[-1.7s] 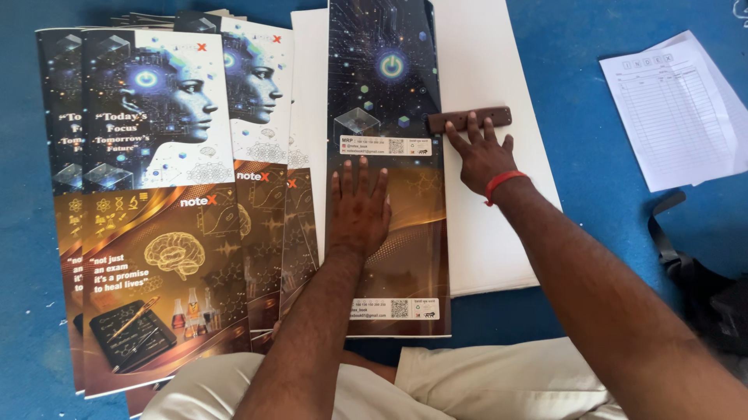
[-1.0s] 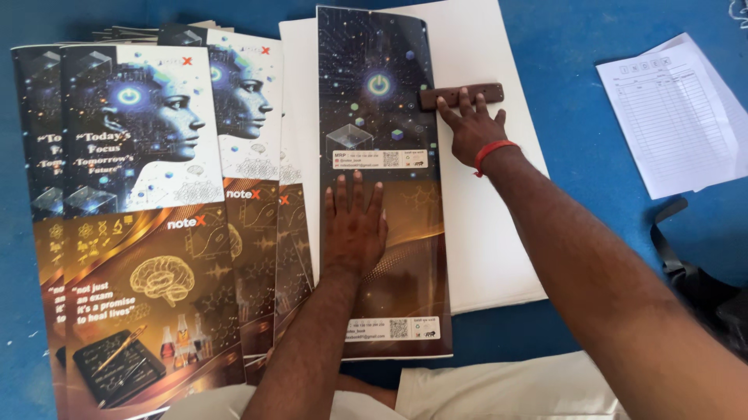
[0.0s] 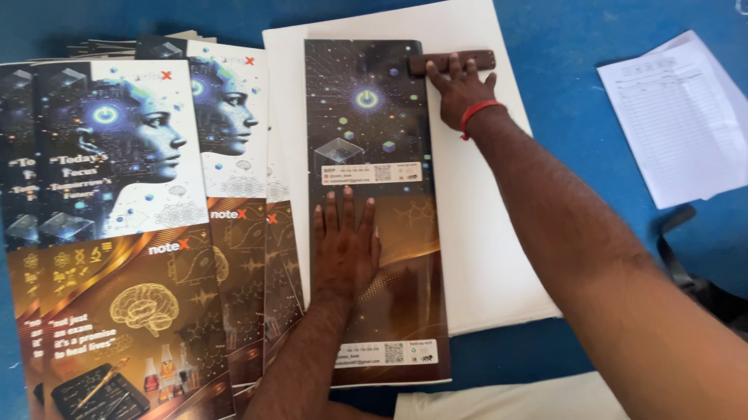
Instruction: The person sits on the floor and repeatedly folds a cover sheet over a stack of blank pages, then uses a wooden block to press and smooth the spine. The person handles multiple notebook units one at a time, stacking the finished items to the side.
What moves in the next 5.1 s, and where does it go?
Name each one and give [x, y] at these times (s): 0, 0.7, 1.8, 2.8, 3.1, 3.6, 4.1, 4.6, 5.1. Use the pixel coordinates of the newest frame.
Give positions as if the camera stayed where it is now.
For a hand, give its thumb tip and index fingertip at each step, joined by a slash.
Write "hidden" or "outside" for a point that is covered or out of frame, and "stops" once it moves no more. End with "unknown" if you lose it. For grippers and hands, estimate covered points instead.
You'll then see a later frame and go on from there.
dark brown wooden block: [451, 63] [467, 58] [541, 262] [608, 244] stops
folded noteX notebook with printed cover: [374, 196] [374, 202] [378, 190] [398, 186] [405, 185] [417, 172] [452, 149] [270, 75] [210, 170]
left hand: [374, 233]/[368, 199] [373, 235]/[368, 199] [454, 321]/[427, 276] [380, 306]/[373, 295] [372, 292]/[371, 288] [385, 287]/[381, 285] [388, 293]/[391, 299] [370, 277]/[387, 282] [416, 320]/[402, 295]
right hand: [450, 96]/[429, 62] [471, 85]/[462, 52] [545, 295]/[572, 272] [481, 296]/[477, 294] [485, 324]/[481, 320] [496, 308]/[491, 290] [513, 284]/[522, 252] [364, 270]/[367, 225] [299, 332]/[289, 312]

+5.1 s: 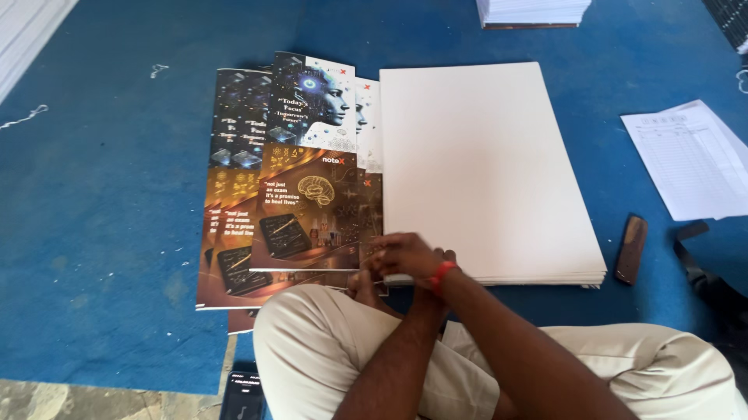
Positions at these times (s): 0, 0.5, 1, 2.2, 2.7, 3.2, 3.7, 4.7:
folded noteX notebook with printed cover: [477, 169] [474, 167] [490, 169] [492, 142] [471, 140] [468, 144] stops
left hand: [465, 272]/[454, 254] [448, 261]/[426, 230] [450, 262]/[423, 231] [444, 183]/[439, 165] [482, 166]/[470, 139] [463, 176]/[454, 163] [428, 159]/[427, 163] [428, 167]/[427, 167]
right hand: [382, 254]/[373, 244] [560, 241]/[585, 227] [586, 234]/[605, 226] [456, 232]/[461, 234] [441, 242]/[444, 233] [471, 165]/[477, 127] [466, 181]/[469, 141] [463, 184]/[467, 144]

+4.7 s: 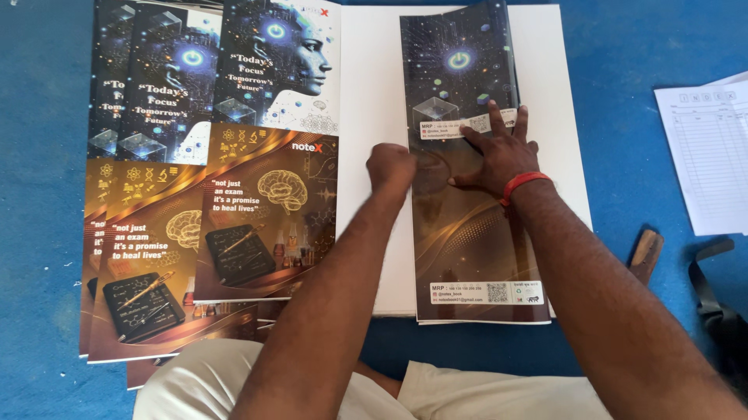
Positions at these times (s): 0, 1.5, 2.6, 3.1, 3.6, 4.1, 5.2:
dark brown wooden block: [644, 257] [644, 257] [634, 272] [530, 145] [492, 138] [495, 163] [505, 221]
folded noteX notebook with printed cover: [470, 157] [465, 160] [439, 141] stops
left hand: [410, 156]/[408, 155] [437, 193]/[434, 159] [422, 172]/[417, 142] stops
right hand: [453, 189]/[465, 130] [476, 167]/[501, 146] [617, 261]/[654, 262] [531, 148]/[518, 133] [478, 148]/[468, 129] [480, 169]/[471, 150] [485, 229]/[484, 205]

